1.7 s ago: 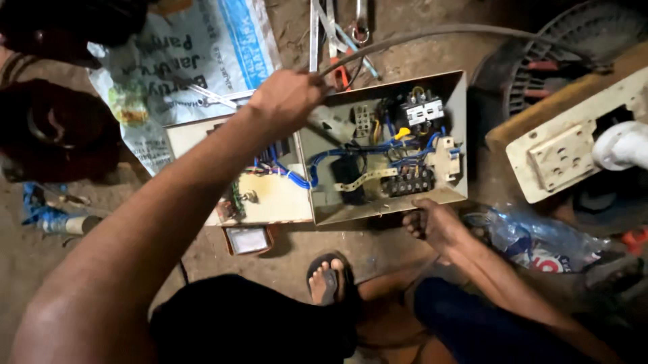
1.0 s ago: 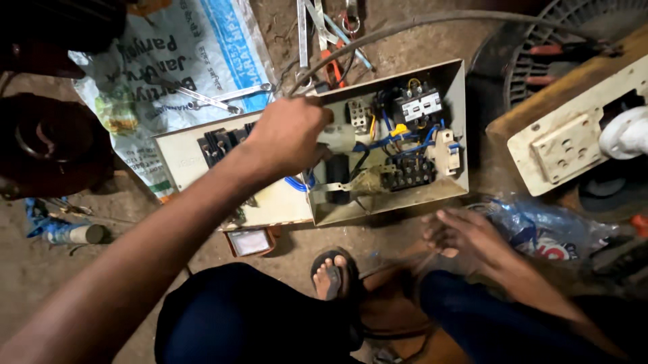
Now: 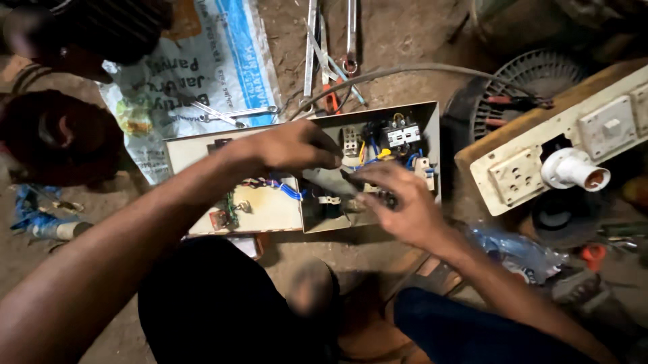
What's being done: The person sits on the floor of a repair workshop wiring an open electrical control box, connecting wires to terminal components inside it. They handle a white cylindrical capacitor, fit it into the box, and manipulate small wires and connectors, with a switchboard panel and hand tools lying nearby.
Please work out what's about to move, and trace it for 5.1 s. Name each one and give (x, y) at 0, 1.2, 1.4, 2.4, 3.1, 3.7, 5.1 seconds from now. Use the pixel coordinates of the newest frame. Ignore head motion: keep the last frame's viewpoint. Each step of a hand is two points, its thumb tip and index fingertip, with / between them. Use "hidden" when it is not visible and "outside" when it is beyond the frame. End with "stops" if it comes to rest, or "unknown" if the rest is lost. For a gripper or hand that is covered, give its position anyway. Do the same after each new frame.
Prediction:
white cylindrical capacitor with wire leads: (332, 182) (343, 192) (341, 204) (393, 199) (410, 188) (409, 195) (419, 197)
left hand: (334, 164)/(337, 159) (339, 216)/(349, 175) (329, 225)/(343, 183) (346, 213)/(374, 192) (337, 193)/(348, 180) (336, 185)/(341, 171) (397, 191)/(394, 176)
right hand: (359, 196)/(357, 172) (361, 211)/(367, 196) (357, 222)/(364, 181) (375, 225)/(382, 187) (428, 192)/(403, 173) (430, 192)/(405, 180) (432, 180)/(408, 172)

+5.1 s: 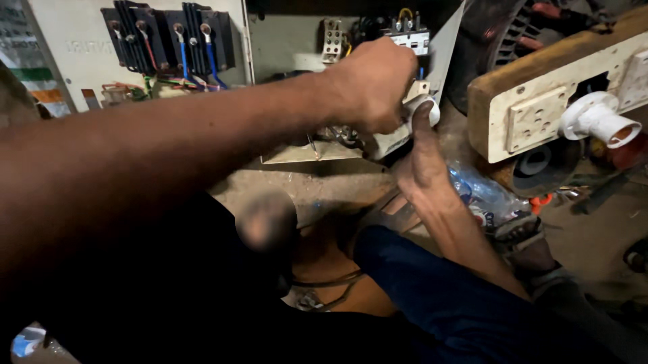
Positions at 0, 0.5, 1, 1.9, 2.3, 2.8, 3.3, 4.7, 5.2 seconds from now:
white cylindrical capacitor with wire leads: (407, 125) (401, 119) (410, 122) (393, 114) (397, 112) (403, 115) (410, 119) (395, 112) (425, 128)
black cylindrical capacitor: (306, 128) (306, 128) (306, 128) (298, 90) (296, 78) (415, 94) (388, 106) (322, 66) (316, 69)
left hand: (384, 115)/(382, 95) (387, 95)/(394, 89) outside/(365, 14) (302, 62)/(299, 57) (311, 41)/(305, 23) (332, 141)/(358, 145) (369, 139)/(350, 115) (307, 107)/(309, 101) (348, 40)/(367, 25)
right hand: (432, 107)/(395, 92) (435, 104)/(400, 87) (437, 115)/(417, 99) (386, 89)/(374, 86) (396, 106)/(393, 94) (425, 104)/(391, 95) (397, 121)/(387, 96) (400, 107)/(399, 87) (426, 160)/(434, 114)

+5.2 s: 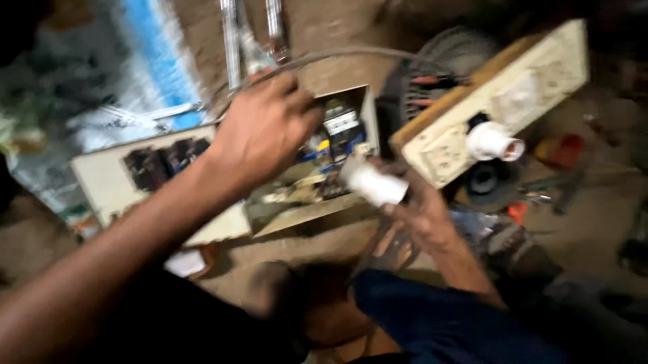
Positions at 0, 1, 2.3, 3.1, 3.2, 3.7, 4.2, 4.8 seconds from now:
white cylindrical capacitor with wire leads: (375, 183) (512, 267) hidden (407, 191) (404, 192) (400, 192) (387, 187) hidden
left hand: (291, 141)/(301, 129) (519, 252)/(518, 243) (507, 221)/(503, 212) (492, 215)/(478, 201) (492, 228)/(477, 218) (481, 240)/(483, 231) (458, 242)/(480, 235) (453, 251)/(476, 240)
right hand: (381, 208)/(380, 170) (528, 290)/(516, 274) (503, 226)/(510, 216) (504, 214)/(508, 209) (505, 221)/(506, 218) (515, 246)/(529, 228) (478, 278)/(475, 269) (477, 285)/(469, 268)

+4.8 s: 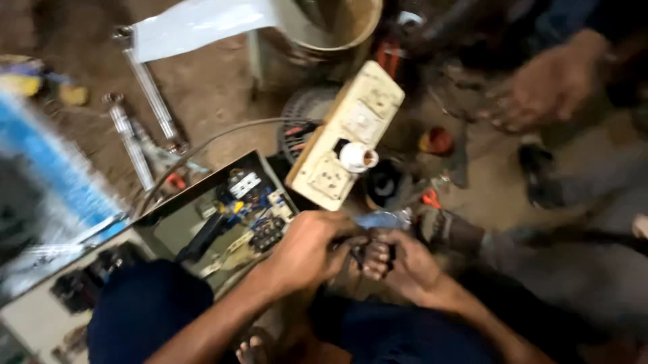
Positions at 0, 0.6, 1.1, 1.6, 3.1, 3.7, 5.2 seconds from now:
white cylindrical capacitor with wire leads: hidden hidden (271, 212) hidden (261, 218) (256, 215) (278, 237)
left hand: (343, 248)/(356, 232) (337, 240)/(351, 228) (335, 235)/(341, 225) (329, 229)/(336, 223) (333, 220)/(340, 208) (321, 216)/(320, 205) (340, 213)/(341, 210)
right hand: (378, 267)/(371, 257) (369, 244)/(369, 234) (378, 236)/(370, 222) (364, 226)/(367, 216) (362, 233)/(363, 214) (380, 221)/(382, 221) (366, 212)/(366, 207)

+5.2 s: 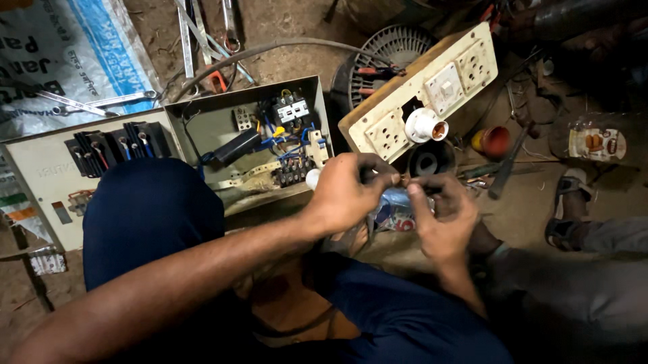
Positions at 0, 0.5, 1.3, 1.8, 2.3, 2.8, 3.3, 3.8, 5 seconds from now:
white cylindrical capacitor with wire leads: (315, 179) (318, 180) (312, 181) (373, 172) (427, 165) (475, 158) (478, 121) (473, 128) (465, 128)
left hand: (391, 179)/(391, 176) (395, 178)/(391, 182) (398, 179)/(394, 184) (403, 170)/(403, 170) (445, 165)/(445, 158) (452, 198)/(450, 185) (315, 106)/(316, 101) (320, 114)/(322, 109) (321, 118)/(320, 113)
right hand: (413, 188)/(416, 182) (414, 190)/(417, 179) (414, 185)/(417, 176) (427, 179)/(428, 163) (441, 188)/(440, 182) (512, 130)/(516, 133) (502, 98)/(512, 94) (495, 100)/(504, 95) (485, 95)/(479, 99)

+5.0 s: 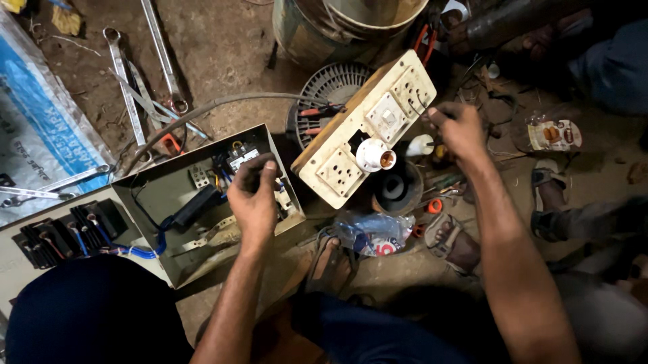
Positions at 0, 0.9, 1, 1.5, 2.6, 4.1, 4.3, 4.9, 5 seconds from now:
white cylindrical capacitor with wire leads: (420, 146) (428, 133) (427, 136) (427, 128) (420, 142) (420, 148) hidden hidden hidden
left hand: (271, 165)/(271, 159) (294, 143)/(288, 133) (340, 120)/(321, 97) (386, 116)/(358, 62) (273, 62)/(246, 25) (373, 136)/(372, 130) (465, 147)/(459, 135) (459, 137)/(451, 138) (459, 133)/(451, 136)
right hand: (431, 112)/(427, 116) (436, 101)/(440, 100) (435, 101)/(440, 99) (433, 94)/(438, 95) (434, 103)/(438, 105) (461, 125)/(466, 120) (479, 146)/(491, 139) (473, 145)/(477, 139) (471, 144)/(475, 137)

